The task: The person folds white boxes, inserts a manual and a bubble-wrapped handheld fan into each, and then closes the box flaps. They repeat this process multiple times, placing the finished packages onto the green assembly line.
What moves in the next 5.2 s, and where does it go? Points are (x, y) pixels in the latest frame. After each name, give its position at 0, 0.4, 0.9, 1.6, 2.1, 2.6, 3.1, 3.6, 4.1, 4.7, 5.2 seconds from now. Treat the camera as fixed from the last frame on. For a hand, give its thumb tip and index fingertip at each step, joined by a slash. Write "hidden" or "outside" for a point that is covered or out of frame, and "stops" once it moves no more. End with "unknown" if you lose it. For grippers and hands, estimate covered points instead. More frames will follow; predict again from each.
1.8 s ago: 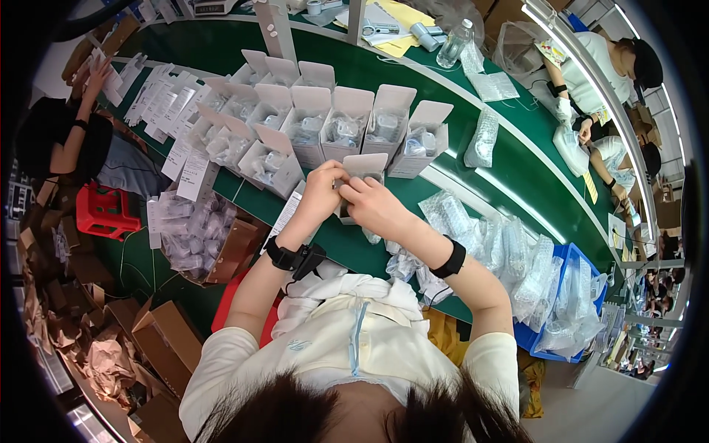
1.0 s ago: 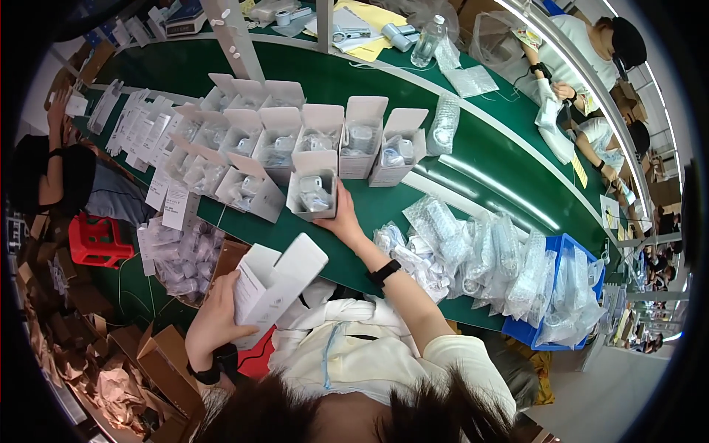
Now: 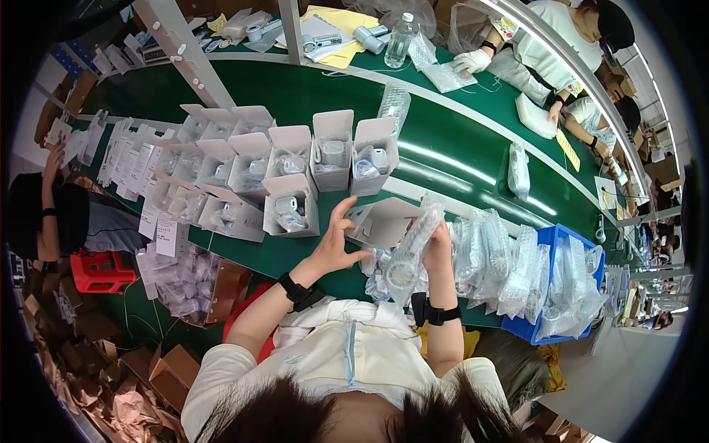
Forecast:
open white printed box: (382, 223) (387, 220) (368, 211) (367, 241) (355, 240) (351, 230) (348, 226) (341, 234) (339, 239) (339, 225) (348, 224)
bubble-wrapped handheld fan: (413, 250) (451, 219) (384, 210) (373, 238) (363, 241) (358, 232) (355, 228) (349, 235) (345, 240) (345, 226) (355, 226)
bubble-wrapped handheld fan: (393, 110) (393, 110) (393, 110) (393, 110) (384, 87) (443, 307) (569, 282) (583, 269) (584, 266) hidden hidden
bubble-wrapped handheld fan: (518, 172) (518, 172) (518, 172) (518, 172) (518, 172) (518, 172) (518, 172) (518, 172) (445, 116) (619, 244) (576, 257)
left hand: (372, 253)/(361, 214) (380, 247)/(380, 214) (370, 244)/(346, 211) (361, 263)/(354, 232) (355, 264)/(342, 231) (350, 256)/(332, 227) (347, 253)/(329, 221) (342, 260)/(321, 230) (345, 264)/(324, 235) (340, 252)/(324, 218) (349, 254)/(329, 220)
right hand: (431, 226)/(426, 205) (482, 218)/(478, 201) (397, 227)/(406, 207) (383, 98)/(361, 81) (371, 129)/(377, 120) (430, 312)/(444, 290) (569, 281)/(575, 281) (581, 255)/(590, 253) (398, 157)/(394, 131) (598, 267)/(613, 251) (578, 261)/(590, 250)

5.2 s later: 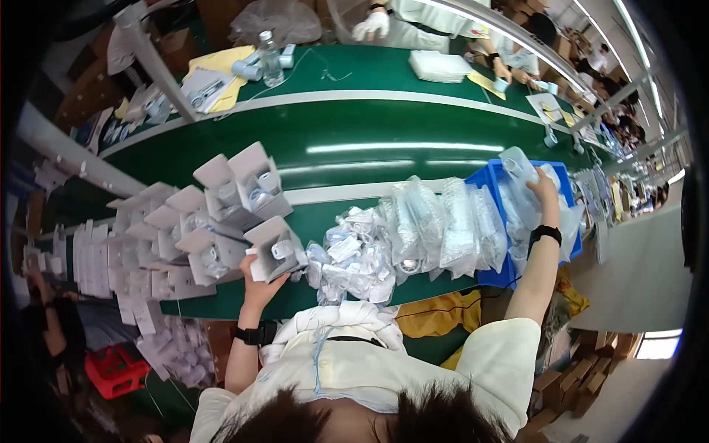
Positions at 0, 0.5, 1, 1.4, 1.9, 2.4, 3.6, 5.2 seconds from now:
open white box with fan: (214, 256) (214, 256) (214, 256) (214, 256) (214, 256) (214, 256) (214, 256) (208, 133)
open white printed box: (276, 250) (279, 250) (282, 247) (277, 242) (265, 221) (261, 231) (260, 230) (229, 121)
open white box with fan: (260, 185) (260, 185) (260, 185) (260, 185) (260, 185) (260, 185) (260, 185) (283, 195)
bubble-wrapped handheld fan: (282, 249) (284, 252) (282, 248) (277, 244) (265, 222) (261, 228) (256, 230) (263, 125)
bubble-wrapped handheld fan: (524, 181) (515, 192) hidden hidden hidden hidden hidden hidden
small bagged cable: hidden (351, 223) (349, 225) (328, 226) (270, 230) (268, 245) (256, 248) hidden
left hand: (288, 276)/(255, 254) (287, 276)/(257, 250) (269, 253)/(264, 249) (261, 245)/(257, 244) (251, 238)/(249, 234) (306, 298)/(305, 266) (218, 297)/(200, 307) (204, 138)/(200, 145)
right hand: (531, 183)/(540, 166) (350, 254)/(343, 233) (344, 239)/(339, 230) (329, 221)/(334, 214) (272, 256)/(264, 251) (361, 280)/(367, 253) (271, 259)/(280, 221) (283, 217)/(289, 175)

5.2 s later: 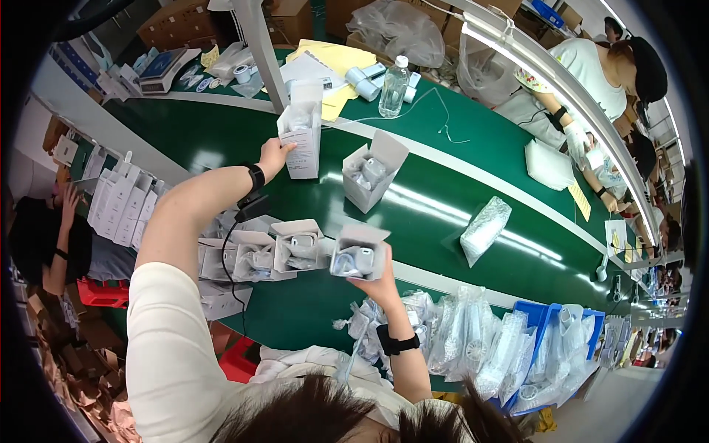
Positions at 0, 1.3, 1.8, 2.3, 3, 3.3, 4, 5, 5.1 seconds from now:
open white box with fan: (301, 133) (266, 117) (266, 117) (266, 117) (266, 117) (266, 117) (266, 117) hidden hidden
open white box with fan: (359, 254) (383, 134) (383, 134) (383, 134) hidden hidden hidden hidden hidden
bubble-wrapped handheld fan: (485, 229) (416, 293) hidden hidden hidden hidden hidden hidden hidden
bunch of empty white boxes: (116, 205) (116, 205) (116, 205) (116, 205) (124, 204) (126, 206) (66, 290) (331, 362) (323, 340)
open white printed box: hidden hidden hidden hidden hidden hidden hidden (419, 324) (396, 307)
left hand: (297, 143)/(289, 146) (414, 174)/(418, 159) (363, 371)/(379, 346) (105, 301)/(105, 290) (104, 191)/(115, 195) (116, 193)/(121, 194) (52, 305)/(61, 274) (275, 384)/(253, 309) (278, 371)/(251, 306)
right hand: (350, 279)/(374, 240) (405, 292)/(418, 266) (379, 326)/(377, 298) (146, 353)/(137, 314) (125, 200)/(152, 199) (116, 206)/(146, 203) (93, 330)/(112, 278) (350, 412)/(397, 357) (345, 394)/(387, 344)

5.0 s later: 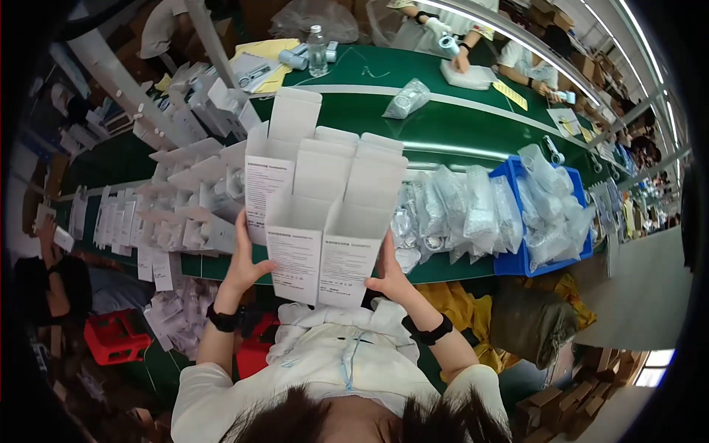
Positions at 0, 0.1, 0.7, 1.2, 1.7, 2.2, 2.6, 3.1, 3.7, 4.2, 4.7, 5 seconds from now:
bunch of empty white boxes: (319, 216) (311, 217) (281, 238) (280, 246) (285, 244) stops
open white printed box: (379, 161) (361, 173) (320, 222) (316, 226) (345, 174) (272, 93) (242, 105) (286, 115) (325, 145) (327, 164) (322, 157) (318, 165)
bubble-wrapped handheld fan: (407, 100) (407, 100) (407, 100) (407, 100) (407, 100) (407, 100) (341, 111) (339, 116) (399, 107) (348, 109) (360, 117) (324, 120)
left hand: (277, 267)/(245, 209) (282, 278)/(244, 223) (279, 283)/(243, 258) (269, 278)/(240, 263) (245, 290)/(233, 280) (284, 138)/(259, 71) (267, 133)/(223, 96) (299, 151)/(274, 105) (334, 180)/(313, 132) (343, 180)/(309, 151) (338, 170)/(309, 142) (334, 163)/(301, 145)
right hand: (360, 283)/(383, 221) (354, 285)/(373, 222) (336, 279)/(329, 225) (326, 215)/(328, 188) (362, 152)/(357, 147) (331, 72)/(329, 68) (333, 117)/(342, 115) (327, 112)/(349, 93) (400, 84)/(392, 81) (358, 117)/(384, 91) (381, 113)/(388, 96) (338, 122)/(338, 101)

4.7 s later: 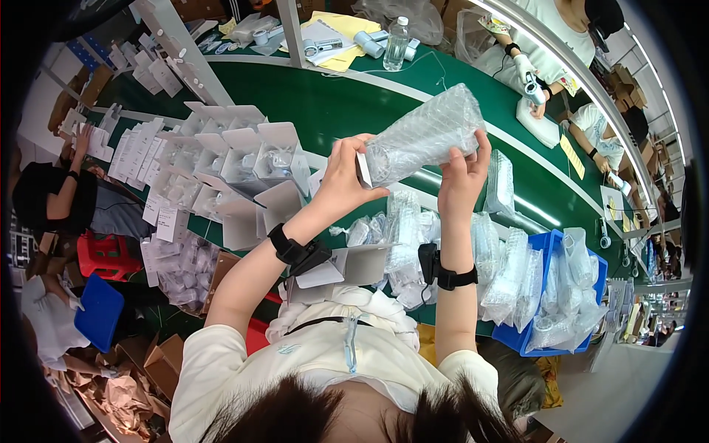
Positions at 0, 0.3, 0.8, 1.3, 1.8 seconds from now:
open white printed box: (368, 169) (361, 172) (348, 169) (340, 165) (342, 172)
bubble-wrapped handheld fan: (423, 135) (380, 121) (365, 120) (338, 169) (336, 176)
left hand: (381, 188)/(359, 149) (379, 177)/(349, 146) (369, 182)/(340, 160) (344, 186)/(334, 158) (328, 184)/(329, 179)
right hand: (450, 147)/(464, 129) (399, 137)/(407, 113) (389, 130)/(397, 114) (385, 197)/(384, 184) (385, 213)/(383, 205)

